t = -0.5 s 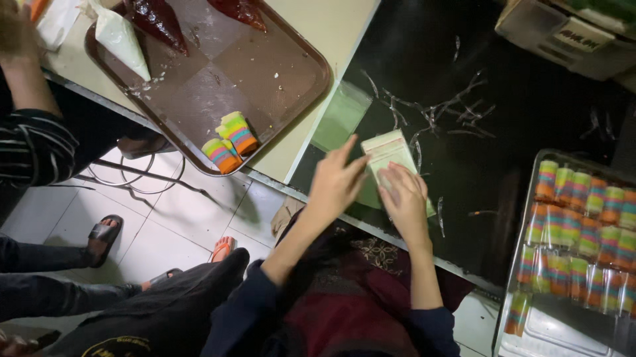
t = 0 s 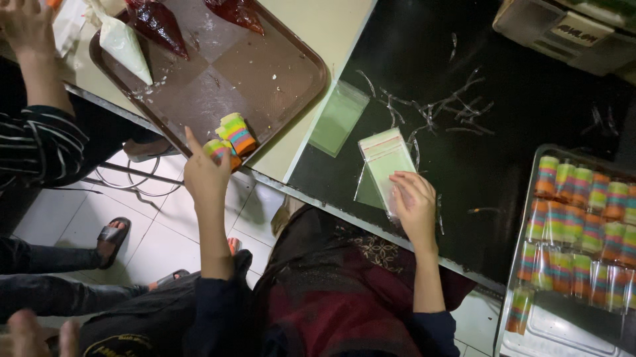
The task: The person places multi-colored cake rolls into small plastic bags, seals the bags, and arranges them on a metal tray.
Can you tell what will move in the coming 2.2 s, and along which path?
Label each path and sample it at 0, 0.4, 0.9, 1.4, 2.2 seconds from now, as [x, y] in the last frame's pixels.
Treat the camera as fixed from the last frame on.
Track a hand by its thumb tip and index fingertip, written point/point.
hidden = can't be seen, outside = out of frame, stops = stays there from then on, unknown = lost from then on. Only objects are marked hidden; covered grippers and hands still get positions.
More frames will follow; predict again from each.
pair of rainbow cake rolls: [230, 147] [228, 146] [317, 167] [389, 199] [392, 204]
left hand: [229, 150]/[188, 130] [225, 150]/[197, 136] [303, 176]/[301, 162] [374, 199]/[388, 182] [366, 206]/[377, 199]
right hand: [395, 189]/[389, 179] [399, 192]/[394, 184] [383, 201]/[378, 188] [373, 221]/[386, 206] [402, 213]/[404, 196]

